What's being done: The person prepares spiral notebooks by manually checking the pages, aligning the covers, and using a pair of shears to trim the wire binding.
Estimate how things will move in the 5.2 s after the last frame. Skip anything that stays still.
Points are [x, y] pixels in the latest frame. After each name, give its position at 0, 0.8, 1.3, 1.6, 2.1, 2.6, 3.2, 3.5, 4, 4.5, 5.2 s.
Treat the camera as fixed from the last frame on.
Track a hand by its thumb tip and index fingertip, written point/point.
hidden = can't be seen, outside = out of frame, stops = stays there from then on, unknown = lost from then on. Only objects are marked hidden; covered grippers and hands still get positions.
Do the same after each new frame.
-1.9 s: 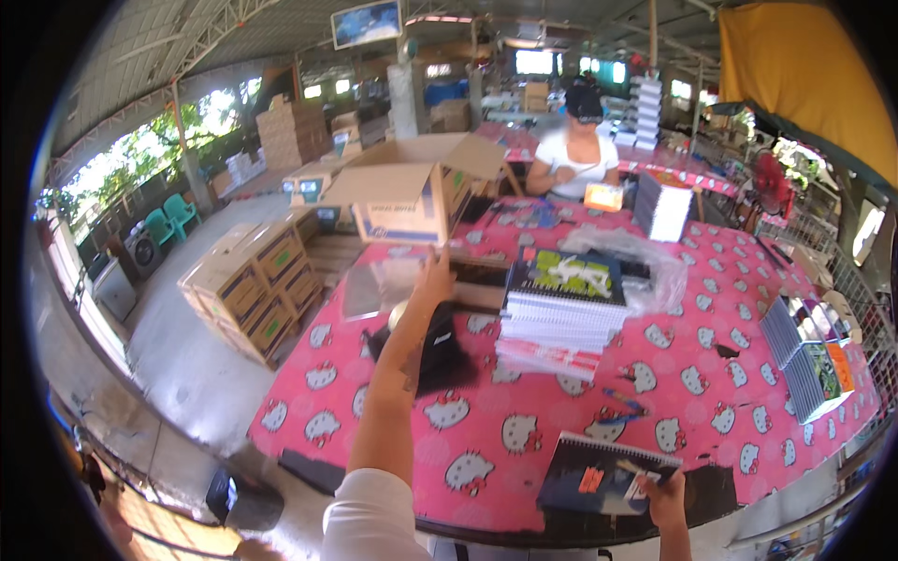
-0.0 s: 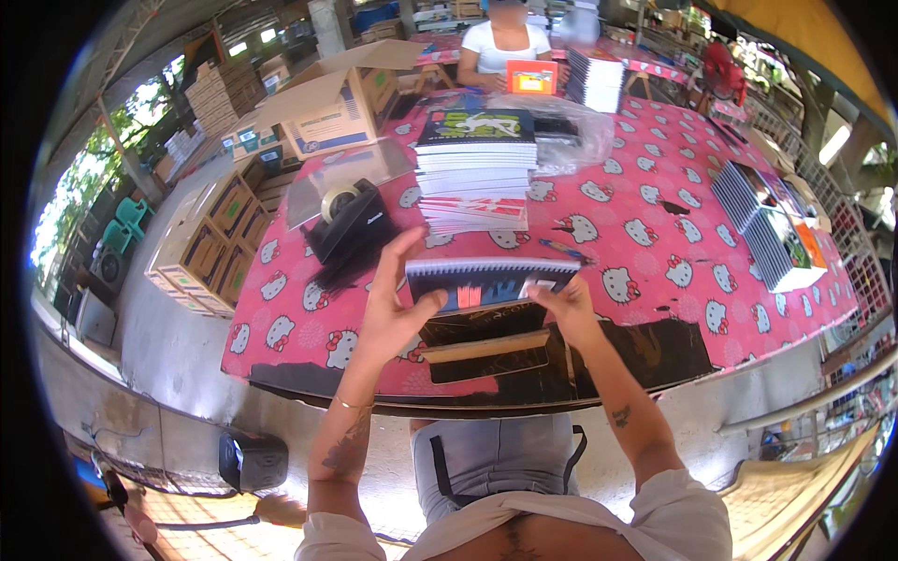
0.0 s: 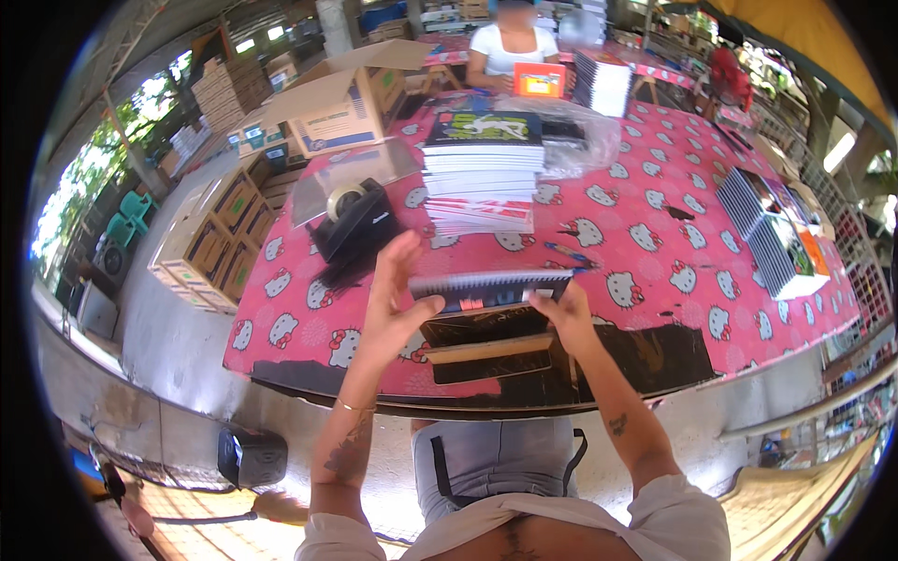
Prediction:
dark blue spiral notebook with green cover art: [488, 292] [485, 309] [485, 309] [531, 304] [521, 323] [538, 316] [541, 319] [546, 319] [492, 321] [499, 324] [508, 319]
blue-handled cutting pliers: [568, 258] [574, 261] [623, 260] stops
black spiral binding coil: hidden hidden [319, 297] [383, 292] [434, 357] [416, 341] [430, 325] [438, 324] [436, 323] [453, 317] [464, 315]
left hand: [440, 286]/[425, 243] [390, 267]/[386, 252] [329, 295]/[322, 284] [391, 278]/[385, 249] [440, 361]/[444, 345] [432, 333]/[432, 317] [438, 325]/[434, 304] [451, 325]/[447, 305] [482, 342]/[448, 301] [485, 358]/[455, 305] [515, 378]/[505, 328]
right hand: [529, 299]/[530, 280] [569, 273]/[597, 252] [676, 386]/[709, 370] [453, 320]/[448, 292] [555, 330]/[584, 286] [465, 322]/[464, 311] [467, 327]/[462, 316] [469, 327]/[467, 316] [491, 321]/[483, 310] [518, 329]/[508, 312] [517, 325]/[510, 295]

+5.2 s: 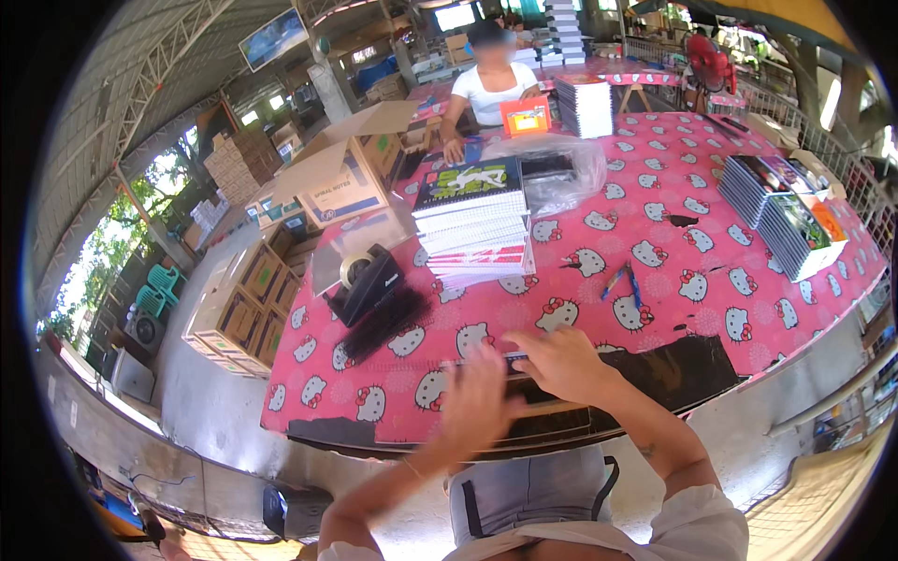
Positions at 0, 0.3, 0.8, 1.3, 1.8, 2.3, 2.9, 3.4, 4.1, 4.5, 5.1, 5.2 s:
dark blue spiral notebook with green cover art: [519, 360] [534, 361] [519, 369] [509, 371] [488, 366] [494, 370] [648, 291] [670, 343] [666, 333] [659, 325] stops
dark blue spiral notebook with green cover art: [469, 184] [469, 184] [469, 184] [469, 184] [469, 184] [469, 184] [469, 184] [469, 184] [469, 184] [472, 185] [573, 339] [568, 350]
blue-handled cutting pliers: [623, 282] [623, 282] [623, 282] [623, 282] [623, 282] [623, 282] [623, 283] [623, 283] [411, 375] [395, 372] stops
black spiral binding coil: [470, 363] [508, 361] [509, 362] [504, 366] [492, 360] [495, 366] hidden hidden hidden hidden hidden hidden
left hand: [527, 416]/[509, 370] [526, 395]/[514, 357] [514, 350]/[475, 300] [536, 386]/[514, 325] [556, 394]/[532, 336] [546, 370]/[542, 359] [537, 363]/[540, 333] [533, 392]/[536, 356] [413, 359]/[410, 342] [449, 218]/[456, 203] [522, 341]/[546, 316] [522, 353]/[545, 326]
right hand: [519, 366]/[508, 339] [558, 367]/[553, 331] [533, 373]/[536, 358] [545, 373]/[539, 355] [543, 378]/[540, 361] [567, 358]/[558, 353] [646, 325]/[675, 289] [621, 286]/[634, 260] [636, 335]/[652, 302] [539, 397]/[522, 366] [597, 368]/[599, 340] [590, 374]/[594, 344]

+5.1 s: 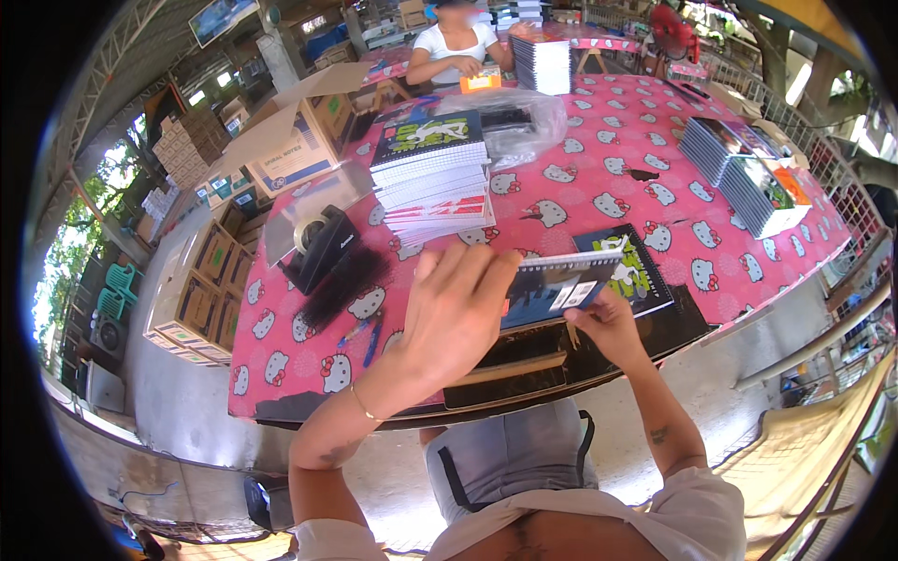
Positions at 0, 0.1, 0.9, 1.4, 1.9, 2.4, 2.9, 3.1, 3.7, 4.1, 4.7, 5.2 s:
dark blue spiral notebook with green cover art: [540, 288] [536, 299] [504, 309] [503, 303] [505, 302] [522, 298] [508, 301] [501, 306] [510, 302] [487, 306] [505, 302] [483, 310]
black spiral binding coil: hidden hidden hidden [382, 301] [406, 332] [414, 326] [417, 323] [421, 325] [436, 319] [443, 317] [480, 306] [465, 308]
left hand: [490, 289]/[515, 259] [490, 303]/[514, 271] [363, 269]/[358, 269] [390, 289]/[383, 272] [414, 333]/[411, 317] [423, 325]/[418, 317] [421, 333]/[415, 323] [428, 328]/[423, 322] [479, 346]/[429, 302] [493, 379]/[464, 325] [495, 359]/[481, 319] [477, 311]/[442, 256]
right hand: [565, 318]/[565, 289] [558, 325]/[560, 293] [537, 313]/[547, 284] [448, 323]/[443, 305] [441, 317]/[442, 311] [444, 315]/[444, 311] [446, 323]/[444, 317] [467, 316]/[461, 308] [476, 314]/[466, 306] [491, 312]/[479, 299] [545, 310]/[541, 254] [504, 313]/[504, 298]

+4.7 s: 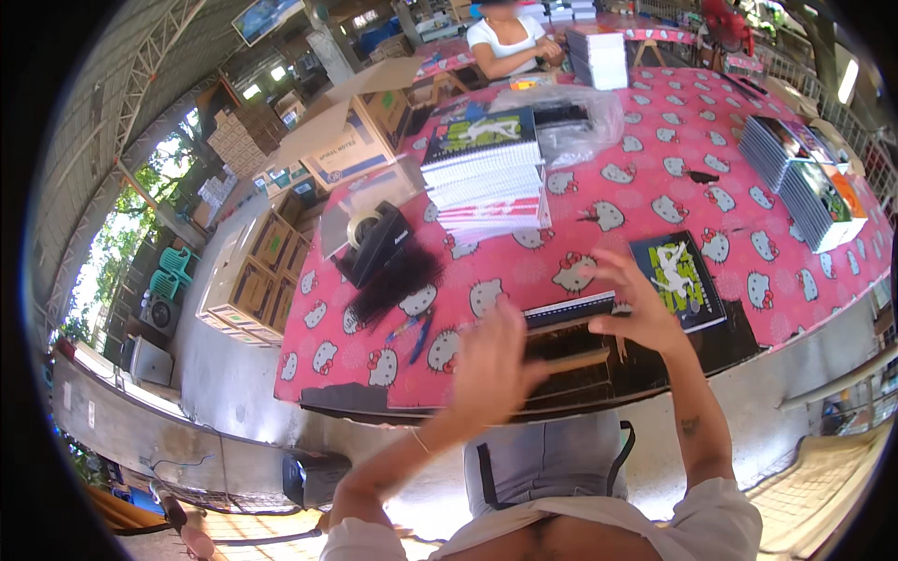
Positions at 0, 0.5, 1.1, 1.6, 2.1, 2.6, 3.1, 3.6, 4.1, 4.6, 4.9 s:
dark blue spiral notebook with green cover art: [550, 311] [529, 317] [531, 319] [523, 322] [514, 321] [541, 319] [539, 304] [545, 307] [562, 292] [677, 280] [676, 282]
dark blue spiral notebook with green cover art: [480, 133] [480, 133] [480, 133] [480, 133] [480, 133] [480, 133] [480, 133] [480, 133] [480, 133] [480, 133] [524, 194]
black-taped cardboard notebook holder: [554, 360] [554, 360] [554, 360] [554, 360] [554, 360] [528, 360] stops
blue-handled cutting pliers: [414, 331] [414, 331] [414, 331] [414, 331] [414, 331] [414, 331] [404, 333] [456, 364] [413, 377] [408, 359] [408, 359]
left hand: [538, 367]/[526, 326] [523, 317]/[490, 261] [559, 365]/[535, 306] [566, 329]/[529, 270] [585, 329]/[552, 266] [516, 367]/[516, 327] [427, 338]/[411, 317] [449, 358]/[475, 347] [425, 377]/[422, 352] [472, 166]/[474, 152] [495, 193]/[500, 174]
right hand: [590, 322]/[589, 263] [550, 320]/[552, 305] [565, 327]/[560, 314] [566, 331]/[563, 315] [562, 333]/[562, 322] [573, 354]/[580, 338] [482, 317]/[474, 302] [478, 319]/[486, 313] [591, 280]/[572, 261] [646, 290]/[631, 274] [611, 250]/[634, 202]

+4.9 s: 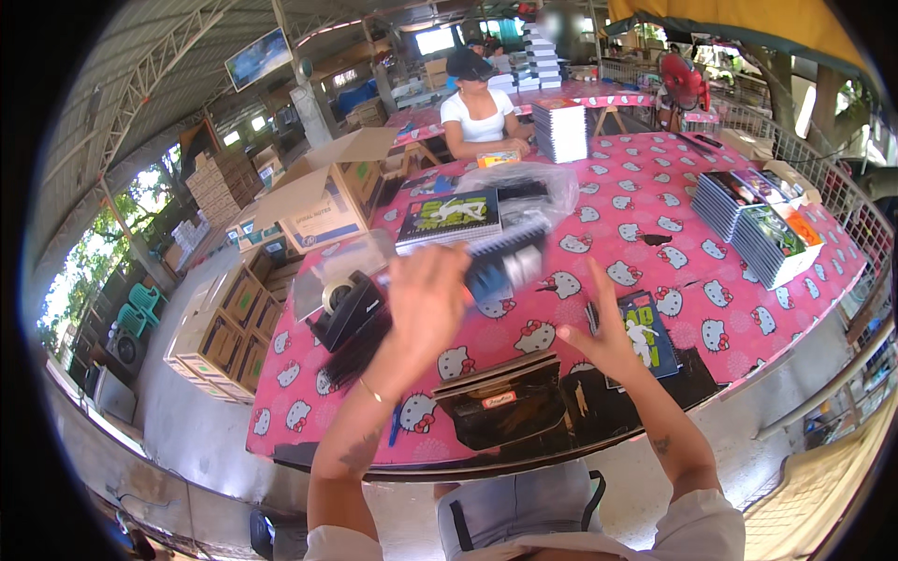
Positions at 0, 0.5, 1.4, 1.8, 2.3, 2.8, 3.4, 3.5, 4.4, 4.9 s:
dark blue spiral notebook with green cover art: [484, 271] [517, 333] [511, 374] [519, 372] [522, 367] [530, 367] [529, 368] [530, 368] [499, 372] [508, 374]
black spiral binding coil: hidden hidden hidden hidden [423, 398] [428, 393] [425, 393] [427, 394] [445, 379] [447, 381]
left hand: [458, 270]/[463, 253] [494, 329]/[500, 315] [396, 365]/[388, 353] [387, 350]/[377, 337] [435, 398]/[431, 387] [436, 388]/[435, 392] [435, 388]/[433, 392] [436, 386]/[431, 386] [466, 383]/[450, 358] [445, 381]/[443, 383]
right hand: [564, 316]/[583, 271] [549, 338]/[549, 319] [542, 380]/[554, 351] [555, 376]/[573, 336] [459, 387]/[460, 380] [460, 387]/[463, 382] [458, 387]/[460, 382] [458, 388]/[463, 384] [492, 378]/[486, 371] [486, 384]/[484, 378]

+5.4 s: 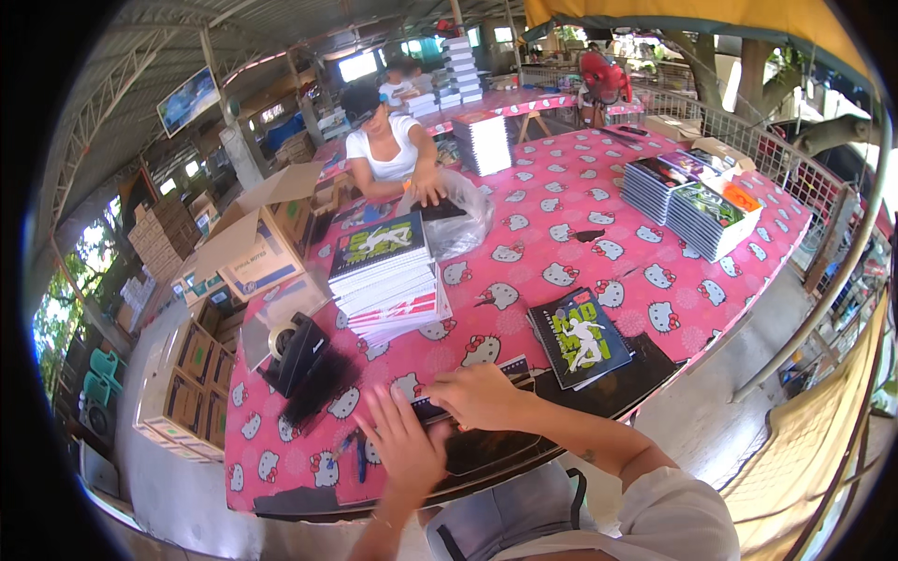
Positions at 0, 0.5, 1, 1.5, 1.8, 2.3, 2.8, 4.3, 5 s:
black spiral binding coil: [410, 407] [418, 403] [410, 407] [410, 403] [409, 407] [421, 405] [420, 402] [452, 395] [436, 401]
left hand: [454, 424]/[399, 393] [416, 406]/[407, 395] [413, 414]/[406, 405] [411, 410]/[405, 405] [407, 409]/[403, 406] [421, 407]/[413, 397] [419, 399]/[407, 403] [466, 410]/[435, 369] [494, 435]/[458, 396]
right hand: [439, 403]/[439, 397] [446, 405]/[439, 396] [427, 409]/[425, 401] [426, 408]/[432, 400] [425, 412]/[430, 403] [436, 410]/[437, 398] [433, 405]/[431, 395] [481, 405]/[463, 378] [478, 401]/[478, 390]

